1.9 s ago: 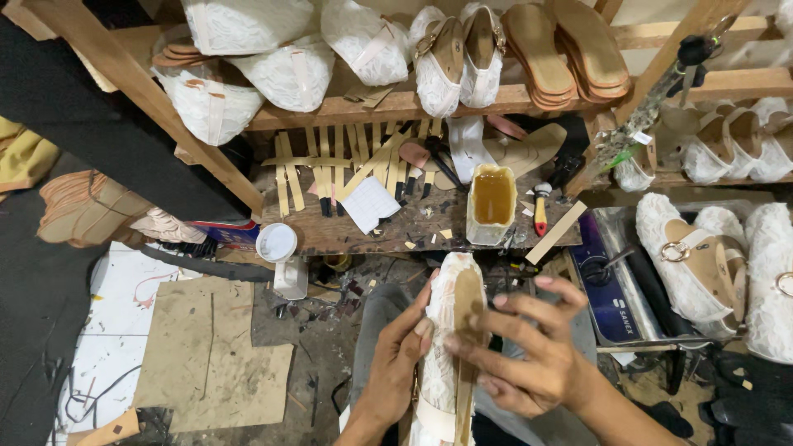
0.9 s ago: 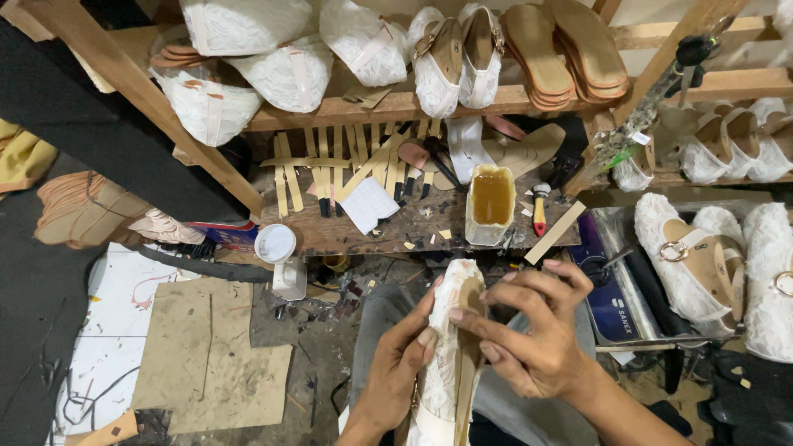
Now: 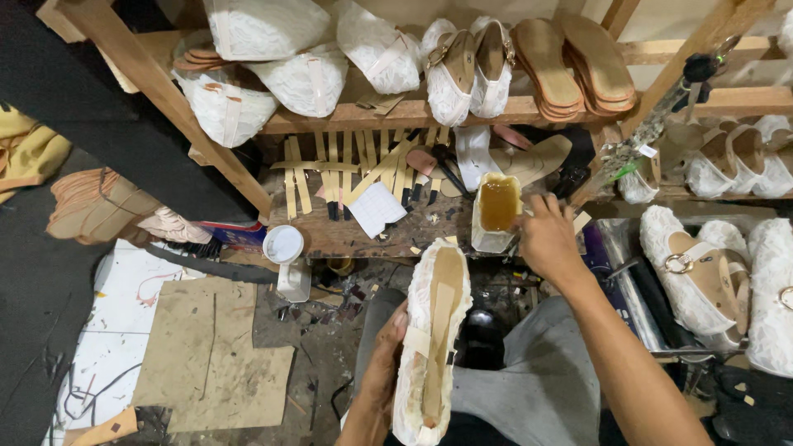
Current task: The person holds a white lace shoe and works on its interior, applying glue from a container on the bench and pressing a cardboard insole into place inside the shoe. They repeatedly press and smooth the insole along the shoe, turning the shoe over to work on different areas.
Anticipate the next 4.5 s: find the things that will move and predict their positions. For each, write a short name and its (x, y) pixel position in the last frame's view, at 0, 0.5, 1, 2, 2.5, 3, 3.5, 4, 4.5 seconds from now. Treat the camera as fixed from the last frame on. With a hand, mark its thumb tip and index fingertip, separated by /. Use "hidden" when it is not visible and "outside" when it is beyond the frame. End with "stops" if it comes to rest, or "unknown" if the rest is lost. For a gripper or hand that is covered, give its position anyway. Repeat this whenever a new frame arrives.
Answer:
white lace shoe with buckle strap: (430, 343) (443, 347) (444, 350) stops
left hand: (402, 322)/(425, 295) (422, 334)/(433, 296) (425, 336)/(433, 298) (422, 337)/(434, 299) (422, 333)/(433, 299) (416, 335)/(436, 298) (413, 336)/(435, 302) (418, 341)/(435, 301) (432, 351)/(439, 305)
right hand: (524, 234)/(510, 227) (483, 349)/(455, 290) (494, 351)/(467, 300) (480, 380)/(460, 344) (475, 381)/(457, 345) (483, 385)/(452, 357) (480, 377)/(450, 354) (491, 351)/(461, 323) (496, 334)/(469, 315)

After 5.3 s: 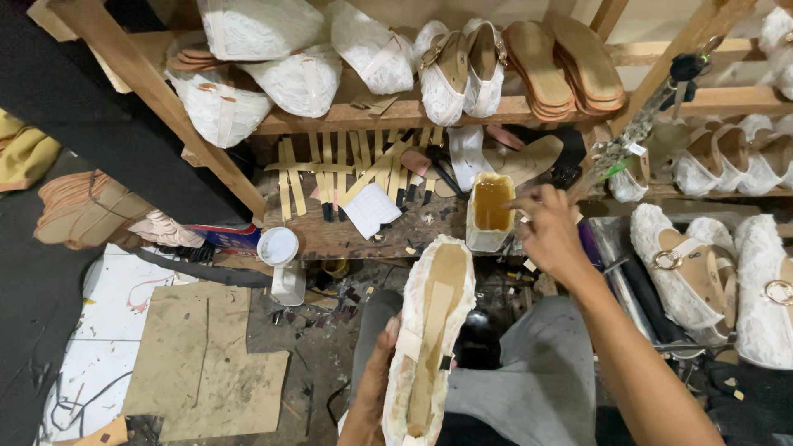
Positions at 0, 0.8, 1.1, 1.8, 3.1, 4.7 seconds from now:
white lace shoe with buckle strap: (429, 341) (432, 341) (430, 341) (411, 333) (436, 335) (405, 274)
left hand: (390, 325)/(429, 310) (391, 330)/(426, 301) (391, 330)/(425, 300) (373, 319)/(420, 305) (402, 316)/(430, 296) (374, 291)/(386, 262)
right hand: (524, 225)/(502, 201) (505, 286)/(461, 259) (504, 269)/(458, 265) (513, 216)/(492, 195) (475, 295)/(447, 287) (478, 364)/(536, 271)

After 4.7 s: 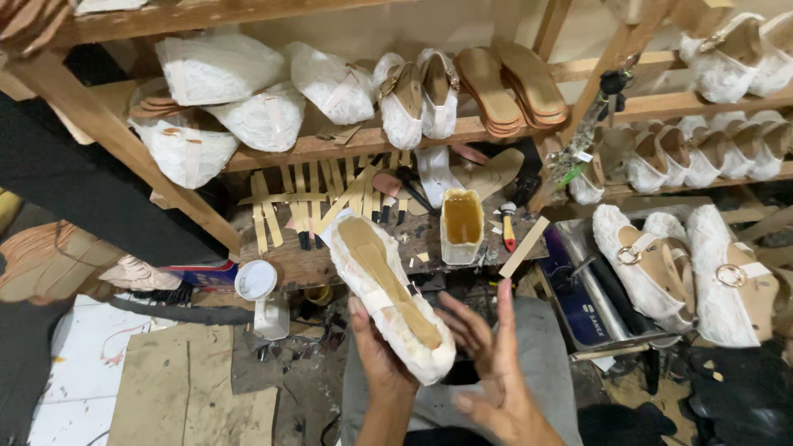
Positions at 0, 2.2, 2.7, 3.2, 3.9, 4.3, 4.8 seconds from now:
white lace shoe with buckle strap: (388, 295) hidden outside outside hidden hidden hidden
white lace shoe with buckle strap: (725, 59) (725, 59) (725, 59) (691, 87) (458, 300) (453, 284) (467, 305)
right hand: (462, 376)/(508, 279) outside (734, 42)/outside (733, 75)/outside (536, 356)/(573, 309) (485, 323)/(566, 263) (473, 309)/(518, 188)

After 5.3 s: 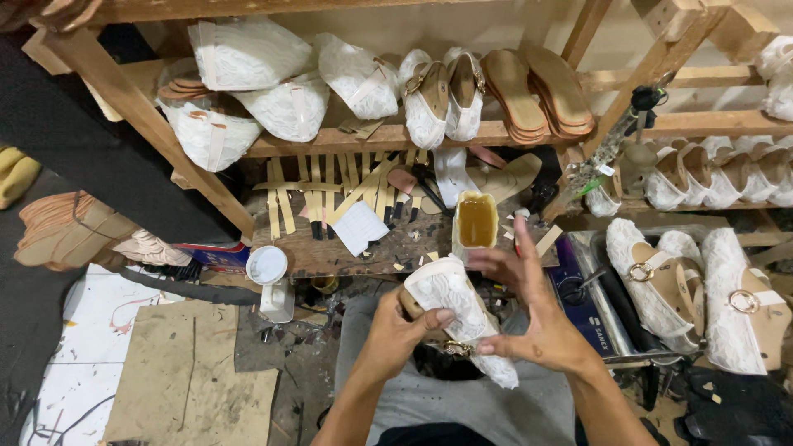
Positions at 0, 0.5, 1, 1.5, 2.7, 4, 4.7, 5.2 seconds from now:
white lace shoe with buckle strap: (456, 318) (454, 320) (427, 300) (426, 288) (436, 274) (432, 283) (438, 297) (430, 299)
left hand: (451, 314)/(449, 291) (447, 330)/(443, 287) (430, 336)/(410, 280) (427, 322)/(417, 285) (442, 315)/(433, 286) (437, 322)/(431, 289) (440, 337)/(436, 295) (427, 332)/(420, 286)
right hand: (473, 347)/(513, 219) (469, 361)/(492, 243) (507, 245)/(479, 218) (497, 241)/(486, 236) (499, 317)/(456, 285) (488, 325)/(451, 299) (495, 347)/(456, 320) (508, 267)/(486, 245)

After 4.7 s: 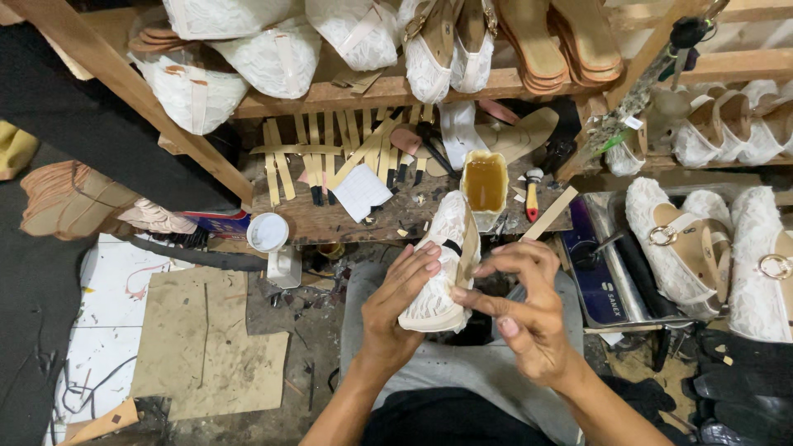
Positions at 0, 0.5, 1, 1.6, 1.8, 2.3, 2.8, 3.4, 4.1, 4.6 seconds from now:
white lace shoe with buckle strap: (442, 264) (434, 266) (426, 263) (440, 255) (440, 257) (443, 273) (446, 285) (451, 292) (453, 301) (457, 323)
left hand: (444, 304)/(440, 263) (431, 299)/(423, 253) (422, 296)/(415, 255) (447, 295)/(435, 259) (444, 298)/(436, 257) (440, 304)/(438, 257) (441, 315)/(442, 256) (442, 319)/(444, 259) (449, 329)/(445, 260) (430, 297)/(427, 260)
right hand: (500, 317)/(460, 288) (517, 232)/(493, 209) (504, 211)/(497, 209) (537, 312)/(463, 291) (517, 307)/(458, 284) (512, 313)/(460, 287) (512, 313)/(460, 282) (514, 314)/(466, 281) (499, 331)/(453, 294) (475, 309)/(451, 267)

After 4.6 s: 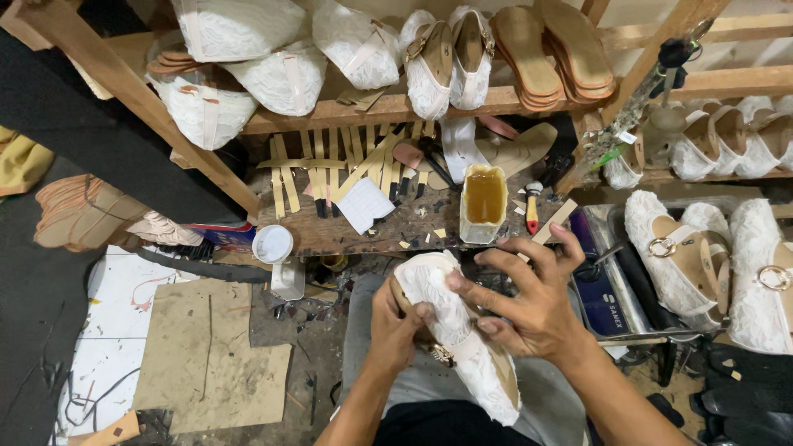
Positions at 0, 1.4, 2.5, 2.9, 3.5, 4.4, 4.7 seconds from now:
white lace shoe with buckle strap: (458, 334) (429, 348) (435, 332) (440, 331) (436, 332) stops
left hand: (432, 308)/(429, 271) (388, 300)/(436, 263) (407, 283)/(406, 252) (415, 281)/(414, 248) (410, 286)/(408, 247) (406, 284)/(414, 253) (406, 283)/(416, 252)
right hand: (476, 319)/(452, 277) (504, 327)/(480, 283) (503, 219)/(488, 210) (480, 287)/(447, 242) (461, 286)/(445, 246) (459, 306)/(442, 268) (458, 315)/(440, 277)

